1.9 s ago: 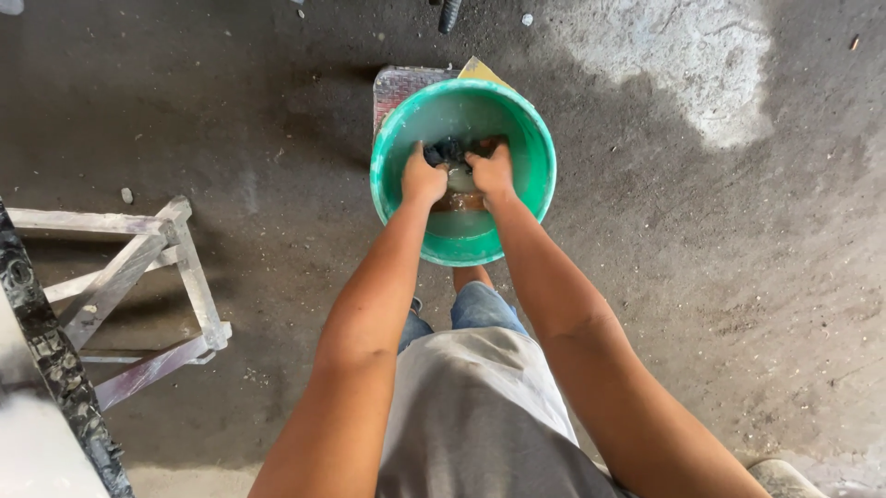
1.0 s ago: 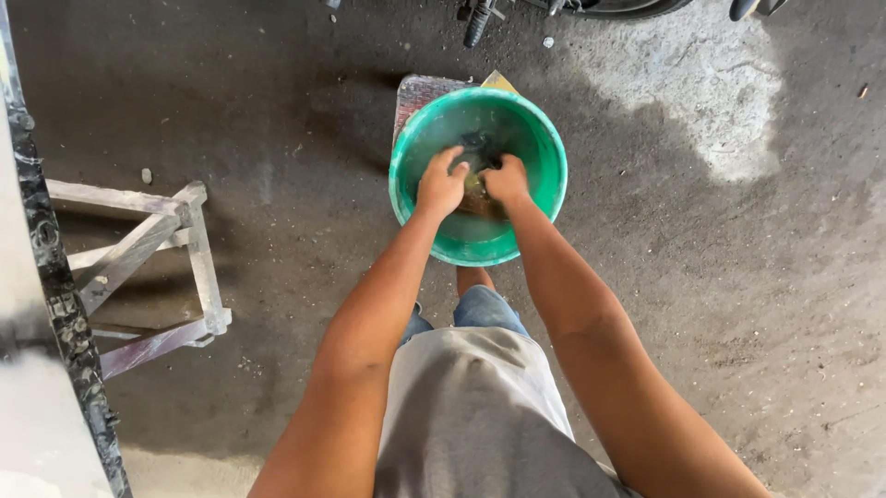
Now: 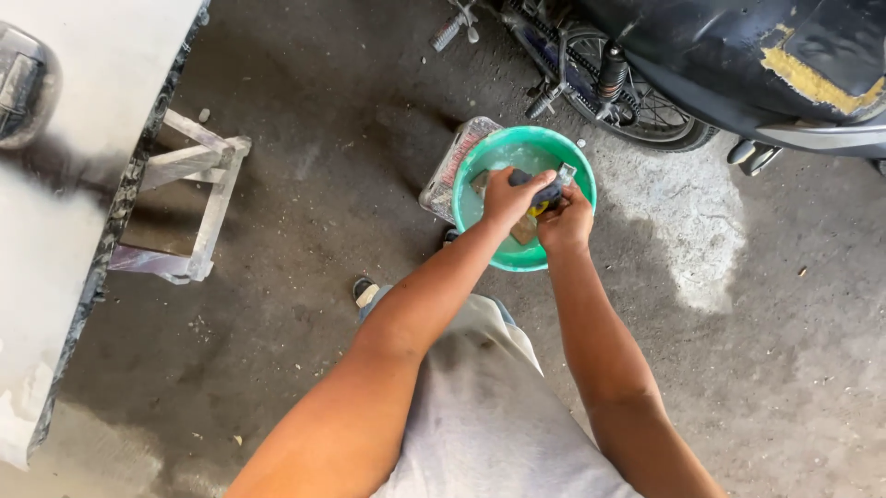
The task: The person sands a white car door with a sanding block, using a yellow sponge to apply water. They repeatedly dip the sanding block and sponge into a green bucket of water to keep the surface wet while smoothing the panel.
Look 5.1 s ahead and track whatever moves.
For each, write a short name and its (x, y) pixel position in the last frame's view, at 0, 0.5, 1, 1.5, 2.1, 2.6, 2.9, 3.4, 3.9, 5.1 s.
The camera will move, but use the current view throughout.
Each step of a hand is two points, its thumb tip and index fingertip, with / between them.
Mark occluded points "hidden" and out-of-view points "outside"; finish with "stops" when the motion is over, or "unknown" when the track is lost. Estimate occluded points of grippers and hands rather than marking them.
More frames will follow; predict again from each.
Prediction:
yellow and grey sponge cloth: (534, 192) (536, 198) (397, 124) (37, 187) (100, 205) (80, 205) (68, 204) (114, 317) (99, 361) (82, 368)
black sanding block: (562, 185) (564, 188) (424, 111) (90, 138) (85, 168) (86, 189) (91, 184) (95, 187) (108, 229) (20, 216)
left hand: (549, 175)/(530, 184) (551, 181)/(549, 180) (403, 108)/(388, 106) (51, 175)/(26, 183) (137, 207)/(118, 196) (30, 213)/(41, 218) (83, 210)/(67, 197) (120, 293)/(116, 296) (113, 341)/(110, 348) (85, 360)/(72, 368)
right hand: (565, 186)/(561, 172) (569, 192)/(580, 179) (416, 106)/(423, 86) (92, 142)/(88, 118) (99, 172)/(83, 168) (104, 194)/(83, 191) (108, 190)/(86, 187) (111, 195)/(90, 189) (128, 234)/(106, 232) (47, 215)/(21, 220)

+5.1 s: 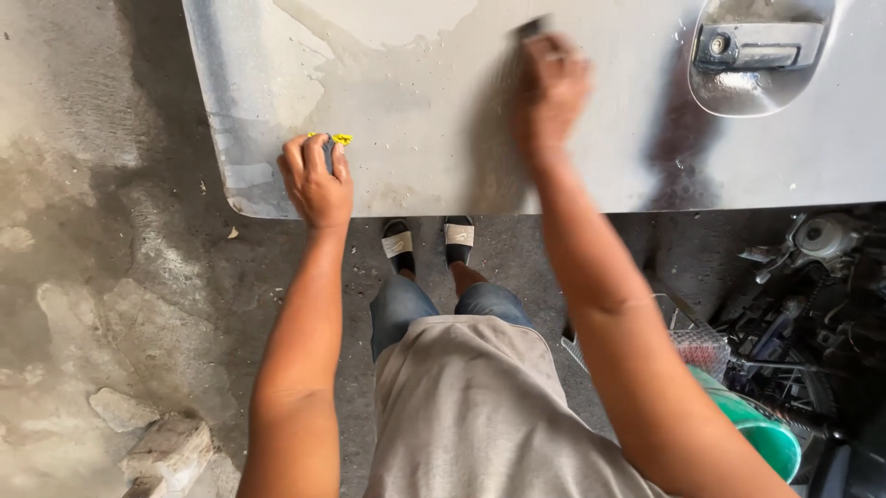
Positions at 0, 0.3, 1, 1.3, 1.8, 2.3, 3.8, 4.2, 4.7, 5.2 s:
yellow and grey sponge cloth: (328, 149) (343, 147) (408, 70) (436, 37) (352, 157) (357, 154) (382, 155) (389, 157) (396, 153) (420, 155)
black sanding block: (536, 41) (476, 61) (581, 114) (634, 68) (492, 29) (536, 10) (458, 74) (565, 33) (592, 49) (577, 38)
left hand: (338, 147)/(324, 138) (360, 145)/(337, 135) (528, 4)/outside (436, 32)/(436, 17) (362, 159)/(349, 148) (367, 155)/(354, 146) (409, 163)/(400, 151) (410, 166)/(405, 153) (414, 171)/(396, 136) (429, 175)/(420, 136)
right hand: (543, 76)/(531, 44) (502, 91)/(473, 68) (570, 131)/(580, 109) (623, 87)/(632, 62) (501, 57)/(486, 34) (538, 35)/(532, 8) (473, 103)/(456, 76) (553, 51)/(559, 26) (576, 67)/(582, 43) (569, 55)/(577, 33)

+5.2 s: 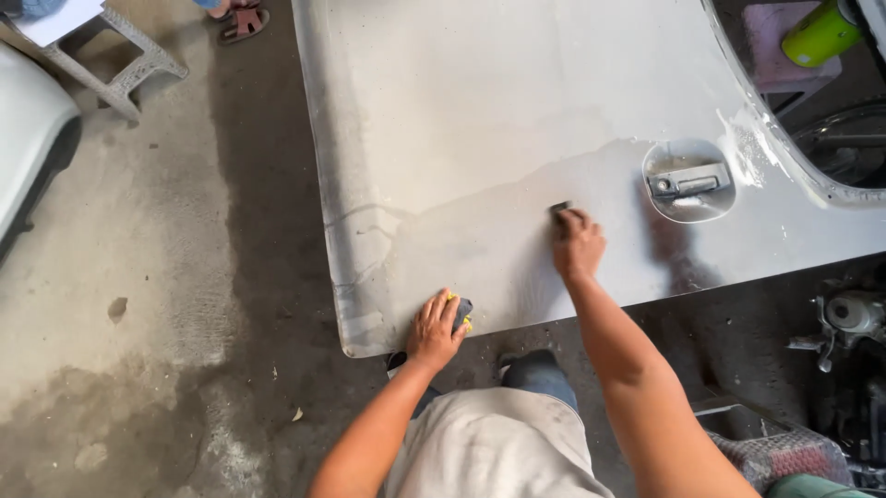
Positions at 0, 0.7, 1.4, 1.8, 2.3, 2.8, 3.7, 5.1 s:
yellow and grey sponge cloth: (457, 311) (441, 311) (435, 315) (436, 315) (408, 309) (400, 307) (396, 318) (392, 316)
black sanding block: (561, 217) (496, 206) (434, 279) (463, 222) (538, 239) (567, 261) (423, 325) (550, 300)
left hand: (466, 326)/(456, 297) (451, 319)/(435, 296) (444, 324)/(429, 299) (445, 324)/(429, 300) (413, 312)/(398, 293) (407, 312)/(389, 294) (404, 323)/(387, 303) (399, 320)/(384, 301)
right hand: (559, 228)/(560, 214) (497, 218)/(492, 207) (453, 290)/(437, 279) (480, 241)/(461, 222) (545, 255)/(533, 238) (563, 275)/(562, 258) (433, 349)/(421, 327) (546, 307)/(542, 295)

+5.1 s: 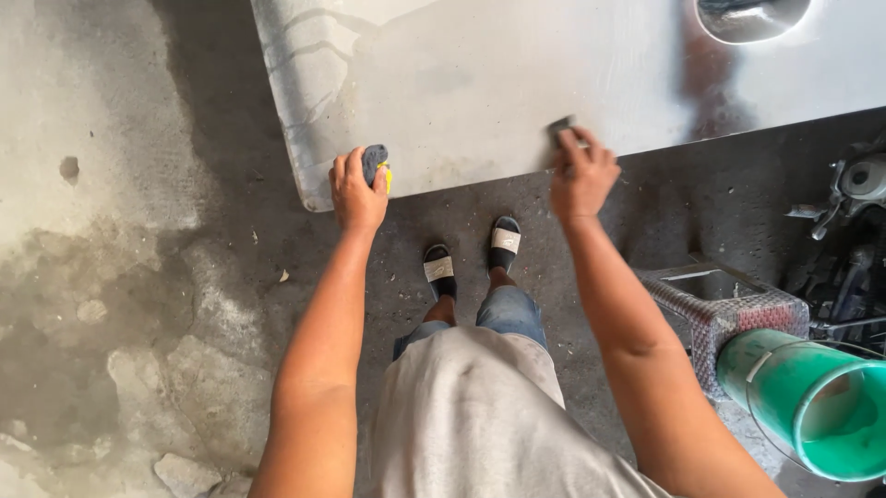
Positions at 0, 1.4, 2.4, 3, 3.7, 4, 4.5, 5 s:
yellow and grey sponge cloth: (375, 166) (381, 162) (373, 166) (369, 170) (402, 165) (405, 156) (432, 127) (434, 118)
black sanding block: (563, 136) (405, 151) (409, 160) (421, 178) (464, 152) (554, 76) (575, 23) outside
left hand: (384, 171)/(363, 149) (392, 169)/(370, 146) (379, 168)/(361, 150) (377, 173)/(355, 155) (411, 171)/(395, 147) (413, 162)/(396, 137) (441, 134)/(427, 107) (445, 125)/(429, 99)
right hand: (558, 145)/(554, 130) (417, 171)/(401, 156) (421, 180)/(409, 162) (437, 195)/(420, 182) (477, 174)/(461, 156) (545, 85)/(541, 71) (559, 44)/(559, 22) outside

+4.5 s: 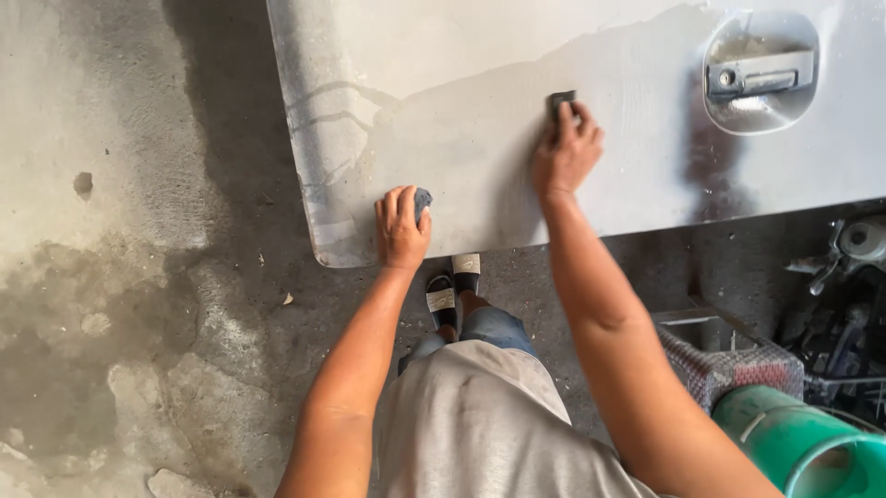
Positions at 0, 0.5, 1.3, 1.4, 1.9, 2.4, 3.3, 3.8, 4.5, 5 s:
yellow and grey sponge cloth: (417, 205) (420, 196) (424, 198) (424, 202) (422, 203) (446, 91) (384, 179) (385, 188) (382, 197) (382, 196)
black sanding block: (562, 109) (602, 66) (423, 97) (391, 120) (395, 115) (582, 154) (400, 112) (425, 105) (425, 169) (411, 199)
left hand: (426, 211)/(413, 187) (431, 202)/(416, 178) (433, 203)/(421, 179) (433, 206)/(420, 183) (434, 199)/(421, 188) (455, 92)/(447, 79) (392, 175)/(378, 166) (393, 186)/(378, 174) (391, 192)/(376, 181) (390, 192)/(375, 182)
right hand: (546, 127)/(547, 107) (583, 85)/(586, 61) (442, 118)/(421, 98) (418, 139)/(394, 119) (419, 136)/(398, 117) (576, 170)/(583, 151) (414, 142)/(399, 113) (446, 133)/(426, 111) (443, 188)/(422, 173) (442, 205)/(417, 192)

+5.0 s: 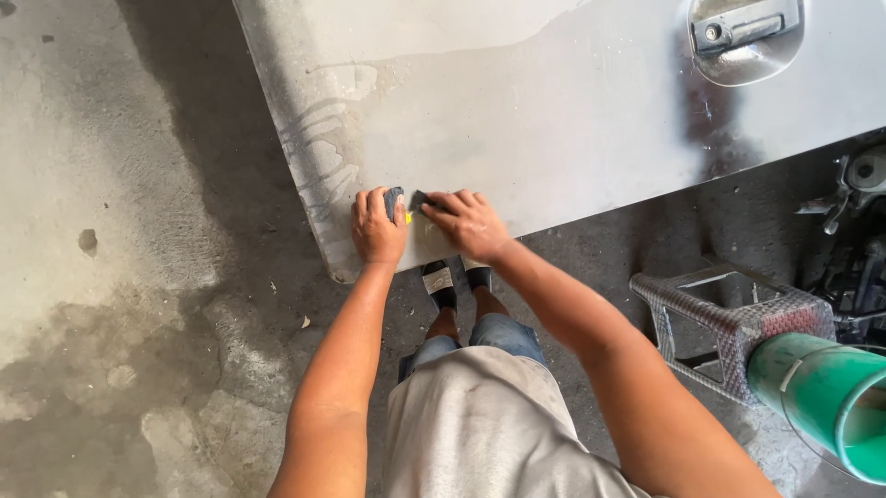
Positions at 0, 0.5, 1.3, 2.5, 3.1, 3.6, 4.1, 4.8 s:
yellow and grey sponge cloth: (395, 205) (394, 206) (393, 210) (395, 210) (515, 191) (400, 97) (610, 59) outside
black sanding block: (424, 203) (420, 214) (582, 156) (601, 168) (599, 153) (595, 153) (568, 151) (639, 97)
left hand: (402, 200)/(387, 192) (401, 201)/(385, 192) (401, 206)/(385, 196) (404, 206)/(388, 201) (524, 191)/(519, 176) (414, 89)/(402, 85) (617, 58)/(612, 54) (676, 17)/outside
right hand: (455, 206)/(429, 196) (437, 239)/(422, 218) (577, 169)/(581, 152) (599, 181)/(599, 167) (590, 170)/(600, 148) (590, 173)/(599, 149) (563, 175)/(564, 149) (599, 161)/(602, 131)

